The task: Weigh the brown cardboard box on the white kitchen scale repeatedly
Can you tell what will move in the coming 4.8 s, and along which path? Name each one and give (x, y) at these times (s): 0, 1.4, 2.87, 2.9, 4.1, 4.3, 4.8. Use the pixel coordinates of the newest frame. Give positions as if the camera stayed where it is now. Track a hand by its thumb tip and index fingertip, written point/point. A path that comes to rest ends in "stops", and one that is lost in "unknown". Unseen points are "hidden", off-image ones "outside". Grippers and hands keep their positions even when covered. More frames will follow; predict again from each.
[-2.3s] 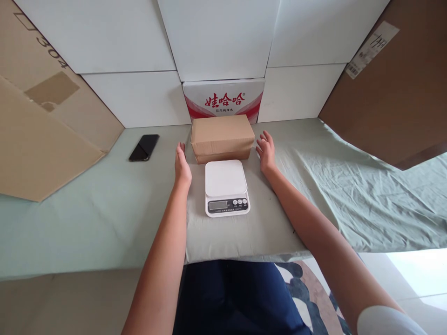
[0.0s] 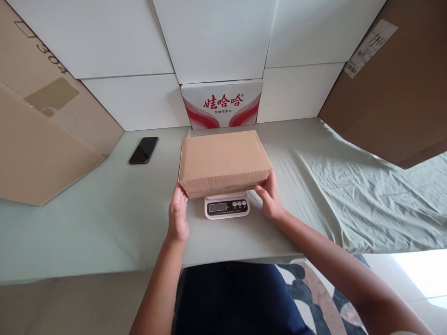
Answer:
small brown cardboard box: (224, 164) (226, 163) (225, 163) (226, 163) (220, 139) stops
left hand: (174, 204)/(187, 174) (174, 203)/(188, 174) (173, 203)/(187, 175) (173, 203)/(187, 175) (182, 148)/(194, 142) stops
right hand: (256, 186)/(260, 159) (257, 183)/(259, 158) (258, 182)/(258, 158) (258, 182)/(258, 159) (243, 146)/(248, 130) stops

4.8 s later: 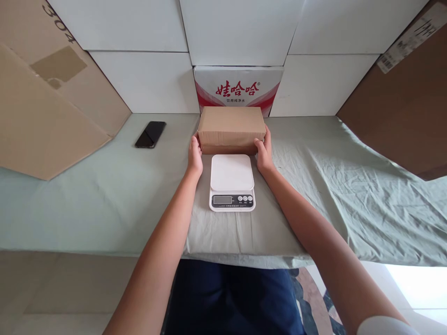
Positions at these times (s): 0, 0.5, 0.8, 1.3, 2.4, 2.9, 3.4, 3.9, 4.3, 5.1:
small brown cardboard box: (232, 129) (233, 129) (233, 129) (233, 130) (236, 156) (236, 155) (237, 156) (237, 155) (234, 119) (232, 131)
left hand: (192, 135)/(204, 130) (192, 135)/(204, 129) (192, 135)/(205, 130) (193, 134)/(204, 130) (184, 187)/(195, 163) (182, 186)/(194, 162) (183, 185)/(194, 162) (184, 187)/(197, 164) (187, 135)/(202, 130) (183, 136)/(191, 130)
right hand: (255, 140)/(260, 124) (255, 139)/(259, 125) (256, 140)/(260, 125) (253, 140)/(255, 127) (264, 179)/(275, 152) (263, 179)/(277, 152) (265, 177)/(277, 151) (267, 178)/(274, 153) (267, 138)/(268, 119) (269, 134)/(272, 124)

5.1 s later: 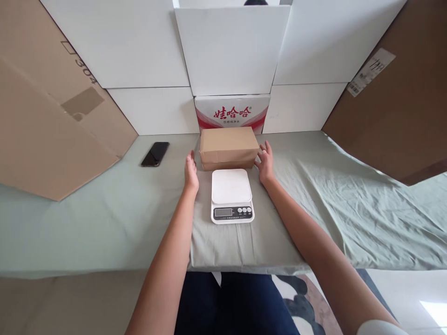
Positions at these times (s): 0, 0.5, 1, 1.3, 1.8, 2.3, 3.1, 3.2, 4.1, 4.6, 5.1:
small brown cardboard box: (228, 148) (228, 148) (230, 147) (229, 148) (230, 147) (230, 147) (229, 142) (229, 141) (233, 171) stops
left hand: (185, 155)/(192, 149) (186, 157)/(194, 151) (197, 156)/(204, 150) (198, 156)/(204, 150) (197, 157)/(204, 152) (197, 156)/(205, 151) (196, 157)/(203, 150) (194, 161)/(200, 151) (187, 206)/(197, 181) (187, 206)/(197, 181) (183, 206)/(190, 179)
right hand: (262, 150)/(264, 141) (260, 152)/(263, 142) (252, 156)/(251, 144) (251, 156)/(251, 143) (251, 156)/(251, 144) (251, 156)/(251, 144) (250, 160)/(259, 138) (251, 165)/(263, 140) (261, 197)/(270, 172) (262, 196)/(270, 170) (265, 194)/(275, 168)

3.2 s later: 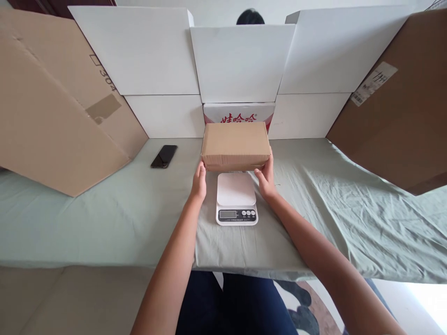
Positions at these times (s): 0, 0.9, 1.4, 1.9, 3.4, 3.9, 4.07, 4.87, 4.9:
small brown cardboard box: (235, 146) (238, 175) stops
left hand: (202, 164)/(208, 155) (195, 206)/(204, 184) (195, 206)/(204, 183) (192, 206)/(198, 182) (190, 202)/(196, 180) (190, 201)/(198, 181) (191, 201)/(199, 180) (194, 202)/(204, 181) (195, 202)/(204, 181)
right hand: (256, 169)/(268, 146) (266, 201)/(275, 177) (266, 200)/(274, 175) (270, 198)/(279, 174) (283, 187)/(283, 170) (280, 188)/(278, 172) (280, 188)/(278, 172) stops

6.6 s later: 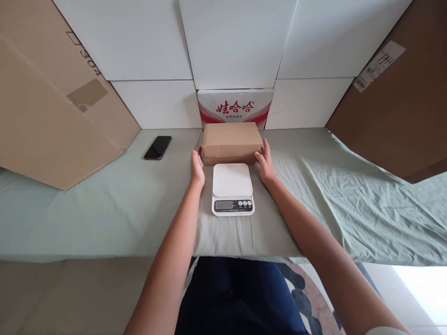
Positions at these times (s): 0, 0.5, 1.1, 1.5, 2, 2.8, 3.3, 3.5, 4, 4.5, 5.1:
small brown cardboard box: (232, 143) (233, 143) (232, 143) (234, 140) (239, 151) (238, 164) stops
left hand: (191, 148)/(202, 144) (195, 148)/(206, 144) (192, 149)/(205, 145) (196, 147)/(206, 143) (191, 180)/(204, 160) (191, 193)/(200, 172) (190, 193)/(202, 172) (190, 193)/(202, 172) (188, 193)/(200, 171) (186, 192)/(197, 170) unknown
right hand: (255, 151)/(263, 136) (251, 157)/(254, 139) (253, 156)/(251, 148) (252, 157)/(253, 144) (260, 179)/(265, 160) (265, 187)/(268, 169) (271, 182)/(268, 167) (270, 183)/(267, 168) (272, 182)/(271, 167) (277, 179)/(276, 165) (277, 178)/(271, 168)

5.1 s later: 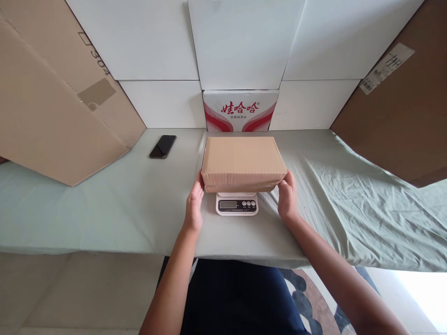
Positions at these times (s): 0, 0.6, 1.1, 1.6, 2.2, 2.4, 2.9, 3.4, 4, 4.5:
small brown cardboard box: (242, 165) (242, 165) (243, 165) (240, 133) (237, 143) (237, 143) (237, 143) (237, 135) (240, 165) (242, 165)
right hand: (281, 179)/(275, 169) (281, 179)/(274, 169) (274, 184)/(272, 167) (254, 151)/(267, 131) (288, 148)/(299, 141) (295, 149)/(303, 143) (259, 154)/(260, 142) (259, 160)/(265, 140) (264, 192)/(271, 174) (265, 190)/(272, 173)

